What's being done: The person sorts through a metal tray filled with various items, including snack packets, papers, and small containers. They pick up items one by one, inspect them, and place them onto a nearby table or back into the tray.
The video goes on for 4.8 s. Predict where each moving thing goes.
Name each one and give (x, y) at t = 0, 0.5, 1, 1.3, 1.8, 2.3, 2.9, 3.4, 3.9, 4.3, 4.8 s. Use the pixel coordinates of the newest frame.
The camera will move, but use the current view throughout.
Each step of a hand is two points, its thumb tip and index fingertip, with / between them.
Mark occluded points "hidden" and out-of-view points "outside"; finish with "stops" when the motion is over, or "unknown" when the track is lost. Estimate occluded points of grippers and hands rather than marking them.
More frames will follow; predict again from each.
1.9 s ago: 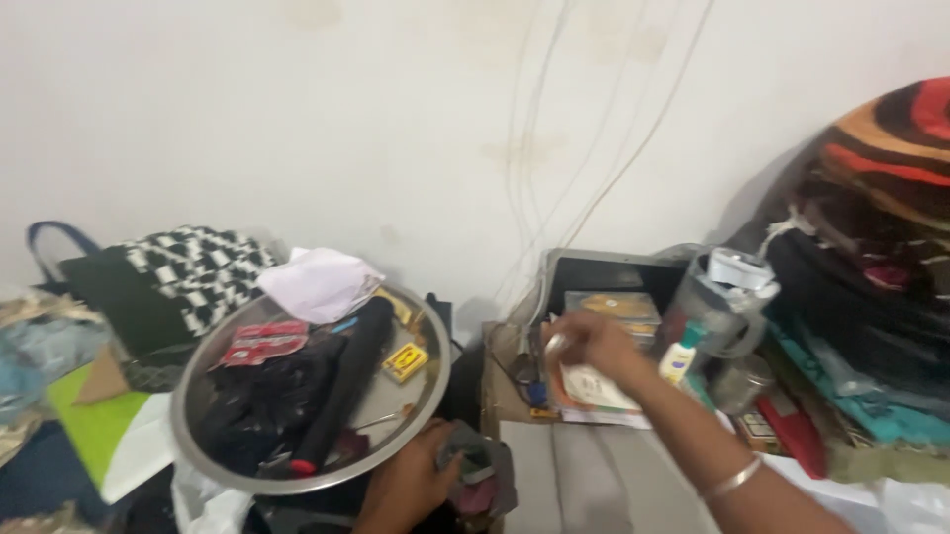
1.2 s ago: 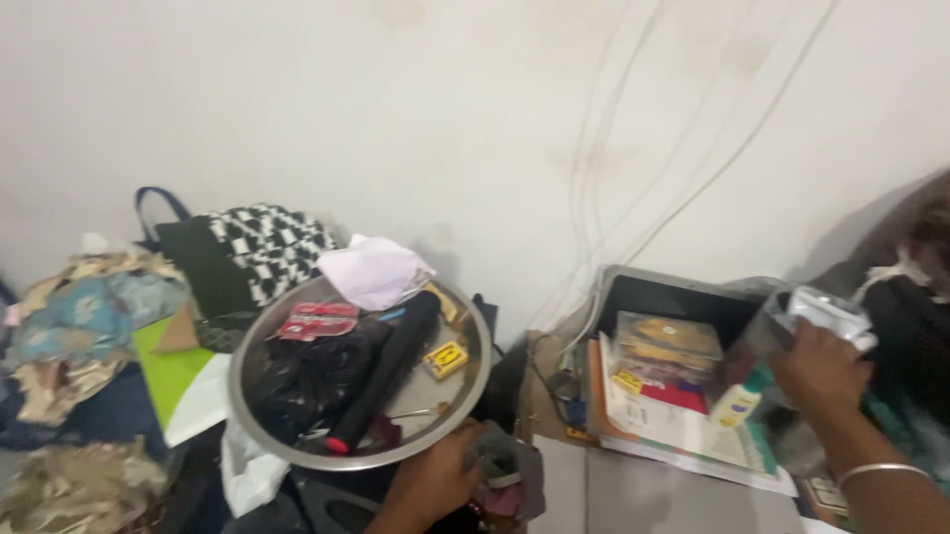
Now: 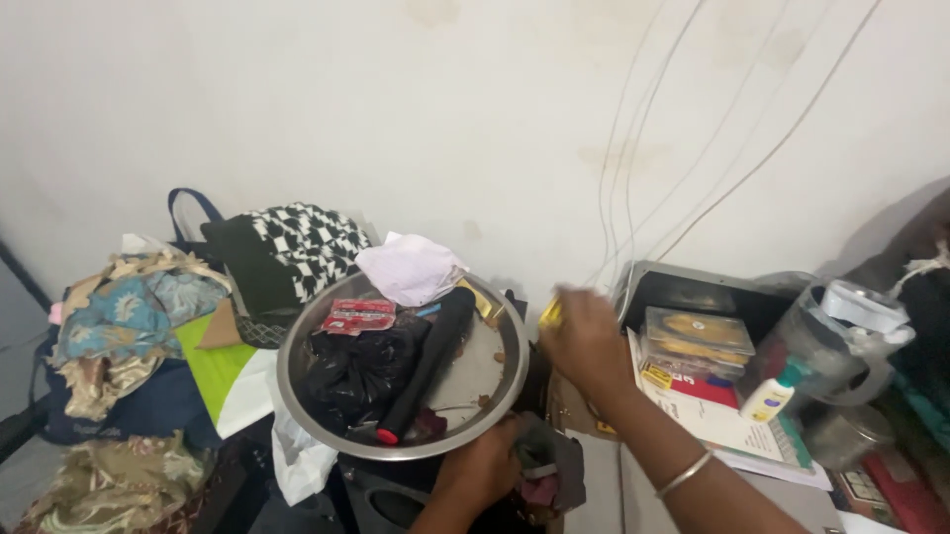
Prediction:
yellow matchbox: (551, 314) hidden hidden hidden hidden hidden hidden hidden hidden (673, 385) (673, 385)
open foil snack packet: (548, 467) (540, 472) (536, 465) (541, 460) (542, 448) (548, 455) (551, 454) (547, 451) (557, 446) (554, 450) (549, 459)
left hand: (508, 452)/(527, 422) (504, 452)/(526, 419) (501, 449)/(523, 410) (505, 447)/(526, 411) (505, 449)/(525, 413) (510, 448)/(531, 407) (513, 449)/(532, 409) (512, 451)/(530, 409) (519, 436)/(532, 407) stops
right hand: (539, 331)/(550, 292) (636, 371)/(634, 355) (726, 423)/(720, 403) (681, 381)/(699, 378) (651, 381)/(667, 362) (676, 381)/(676, 352) (656, 386)/(666, 372) (640, 375)/(672, 369) (646, 361)/(686, 341) (561, 323)/(572, 313) (431, 317)/(453, 334)

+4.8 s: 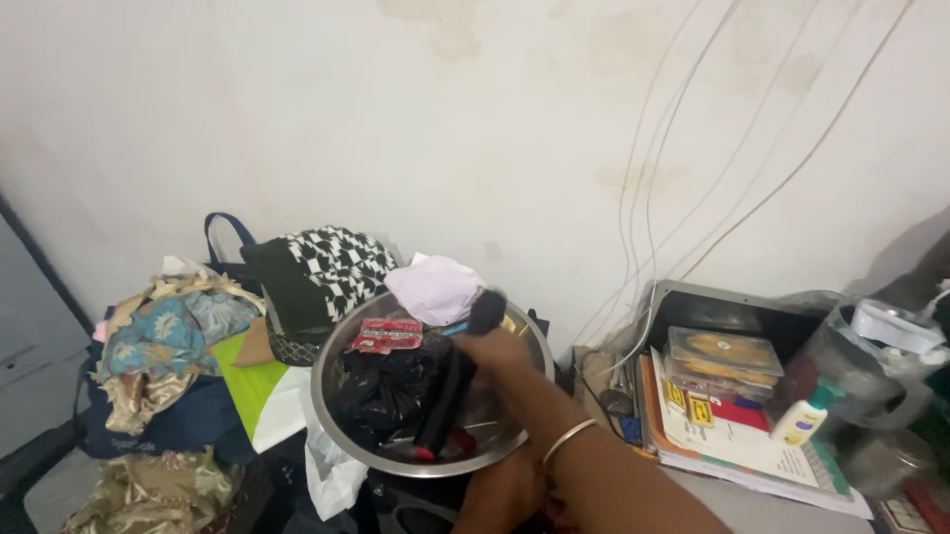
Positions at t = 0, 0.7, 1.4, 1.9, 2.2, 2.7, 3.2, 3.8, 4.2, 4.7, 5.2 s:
black microphone: (459, 374) (531, 266) (770, 468) (768, 507) (761, 503) (770, 506) stops
blue and white pen: hidden hidden (421, 414) (421, 414) (421, 414) (421, 414) (421, 414) (432, 419) (443, 401) (524, 331) (774, 476)
open foil snack packet: (575, 487) (569, 499) (566, 497) (568, 497) (568, 496) (569, 494) (560, 511) (563, 508) (564, 516) (564, 499) (567, 496)
left hand: (541, 457)/(545, 438) (525, 467)/(541, 449) (532, 479)/(551, 440) (531, 477)/(549, 442) (528, 474)/(547, 442) (536, 475)/(544, 442) (528, 468)/(543, 447) (534, 478)/(549, 441) stops
right hand: (457, 340)/(478, 356) (500, 269)/(523, 233) (754, 478)/(724, 440) (744, 515)/(742, 485) (747, 499)/(737, 475) (711, 430)/(705, 418) (465, 392)/(456, 382) (460, 399)/(446, 387) (456, 403)/(454, 394) (542, 345)/(532, 330) (778, 468)/(784, 471)

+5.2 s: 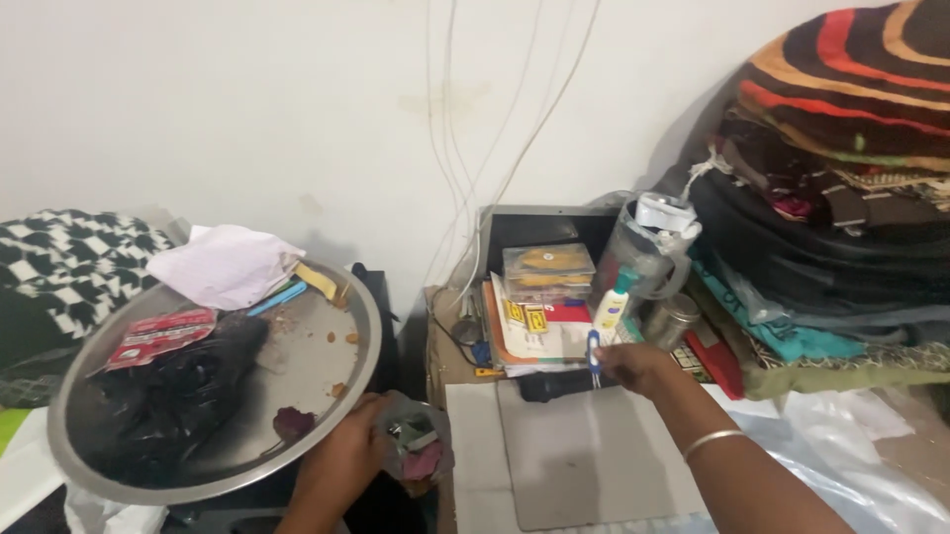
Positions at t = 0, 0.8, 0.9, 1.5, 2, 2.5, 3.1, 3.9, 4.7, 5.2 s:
blue and white pen: (594, 356) (720, 393) (714, 392) hidden hidden hidden hidden hidden hidden hidden
black plastic bag: (163, 398) (163, 398) (163, 398) (163, 398) (163, 398) (163, 398) (163, 398) (258, 383) (294, 379) (281, 327)
open foil snack packet: (414, 442) (411, 449) (409, 446) (413, 440) (432, 443) (435, 433) (426, 445) (418, 450) stops
left hand: (376, 436)/(390, 399) (371, 441)/(390, 400) (370, 440)/(390, 399) (371, 451)/(387, 407) (392, 437)/(404, 398) (396, 430)/(406, 393) (388, 430)/(400, 397) (379, 435)/(399, 404) stops
right hand: (596, 349)/(601, 350) (731, 392)/(726, 407) (724, 397)/(728, 403) (694, 355)/(713, 368) (692, 354)/(714, 359) (455, 390)/(451, 352) (303, 375)/(308, 354) (250, 316)/(254, 306) (310, 363)/(285, 340) (272, 270)/(275, 262)

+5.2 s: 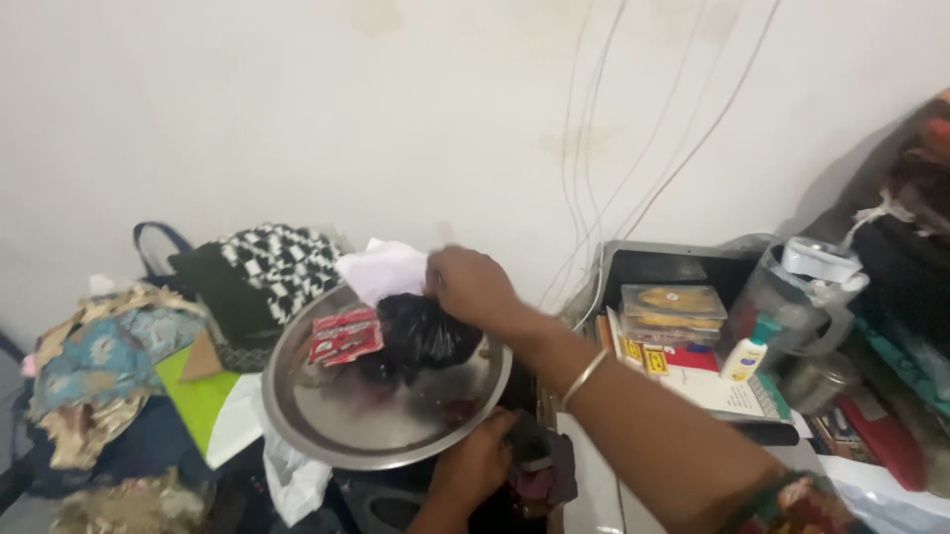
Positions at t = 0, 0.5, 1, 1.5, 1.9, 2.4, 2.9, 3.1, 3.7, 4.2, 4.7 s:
black plastic bag: (430, 334) (472, 370) (459, 353) (582, 339) (790, 403) (875, 462) (868, 453) (865, 446) (929, 494) hidden hidden
open foil snack packet: (539, 464) (540, 469) (537, 467) (543, 464) (624, 470) (782, 506) (770, 504) (754, 500) (746, 406) (641, 388) (582, 260)
left hand: (503, 449)/(519, 419) (501, 454)/(525, 424) (498, 451)/(516, 421) (506, 447)/(525, 412) (584, 446)/(591, 413) (743, 508)/(737, 453) (771, 505)/(764, 454) (765, 498)/(753, 446) (715, 397)/(697, 345) (621, 381)/(616, 341) (539, 262)/(522, 216)
right hand: (430, 283)/(433, 276) (486, 356)/(446, 332) (460, 310)/(449, 303) (594, 322)/(598, 298) (796, 384)/(809, 371) (901, 449)/(927, 445) (842, 444)/(868, 411) (823, 459)/(849, 422) (826, 487)/(743, 403) (679, 371)/(653, 360) (621, 235)/(609, 220)

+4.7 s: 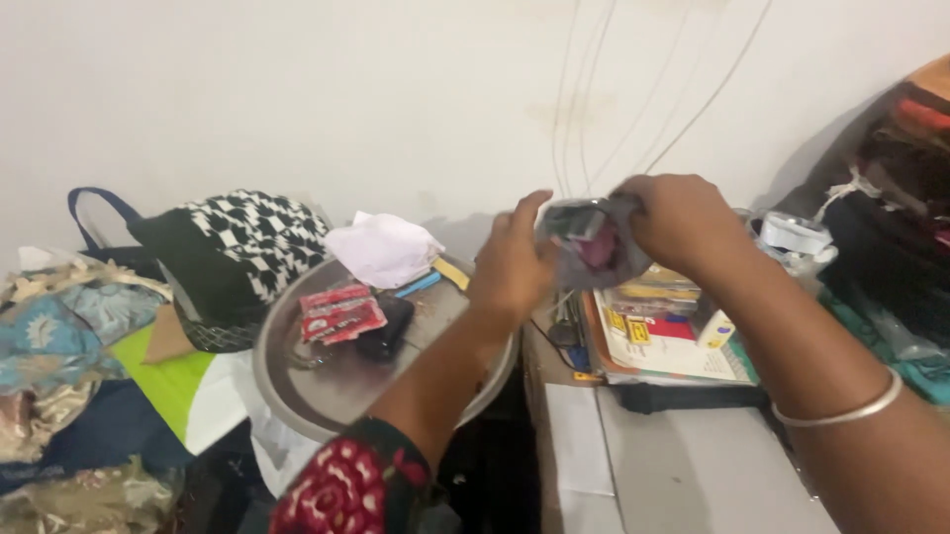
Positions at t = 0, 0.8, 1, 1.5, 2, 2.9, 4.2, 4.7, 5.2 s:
open foil snack packet: (591, 242) (348, 203) (335, 203) (351, 244) (360, 270) (370, 266) stops
small black case: (383, 328) (383, 328) (383, 328) (407, 319) (434, 309) (425, 336) hidden (478, 318) (597, 341)
left hand: (551, 244)/(534, 196) (283, 194)/(286, 162) (255, 195)/(256, 163) (296, 263)/(311, 227) (281, 295)/(298, 257) (394, 311)/(431, 325) (412, 302)/(444, 309) (445, 302)/(466, 322) (496, 323)/(498, 329)
right hand: (632, 217)/(618, 201) (411, 229)/(409, 235) (395, 302)/(399, 284) (373, 376)/(378, 309) (423, 330)/(423, 287) (427, 308)/(427, 280) (406, 307)/(410, 283) (486, 295)/(484, 298) (612, 331)/(609, 329)

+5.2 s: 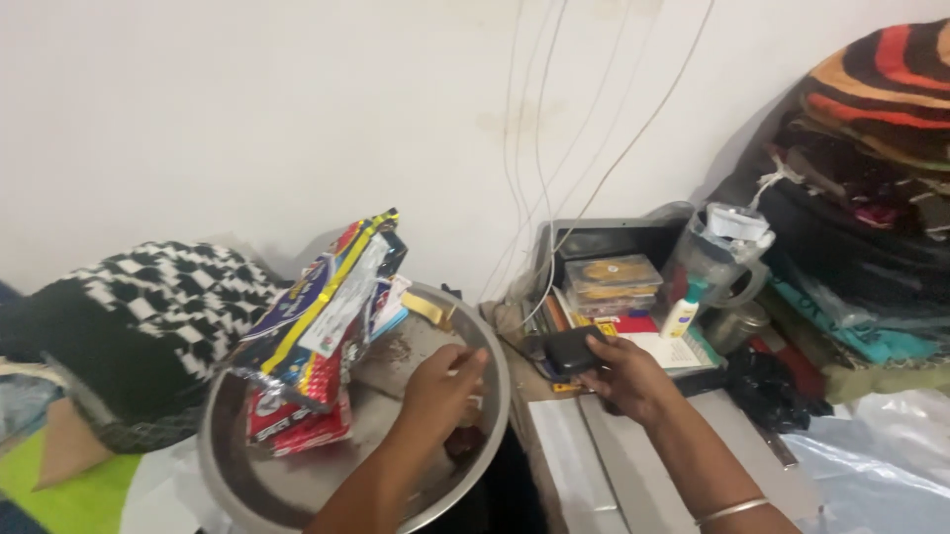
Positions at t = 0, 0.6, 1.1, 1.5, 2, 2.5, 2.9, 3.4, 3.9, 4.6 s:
open foil snack packet: (324, 311) (324, 311) (324, 311) (324, 311) (342, 308) (319, 252) (321, 213) (342, 226) (345, 296) (357, 331)
small black case: (574, 352) (659, 350) (640, 344) stops
yellow paper strip: (425, 307) (425, 307) (425, 307) (425, 307) (425, 307) (414, 297) (421, 267) (442, 377) stops
light blue pen: (390, 322) (390, 322) (390, 322) (390, 322) (390, 322) (390, 322) (390, 322) (390, 322) (424, 317) (420, 288)
left hand: (482, 357)/(481, 361) (528, 358)/(528, 354) (538, 369)/(541, 368) (509, 359)/(507, 349) (287, 385)/(310, 289) (205, 235)/(216, 200) (208, 198)/(220, 160) (239, 184)/(244, 175) (238, 290)/(253, 269) (327, 398)/(300, 342)
right hand: (590, 340)/(584, 337) (659, 364)/(672, 352) (638, 360)/(660, 354) (621, 314)/(636, 284) (444, 314)/(424, 280) (421, 309)/(434, 294) (446, 275)/(455, 271) (435, 322)/(429, 319) (445, 317)/(440, 305) (424, 269)/(431, 250)

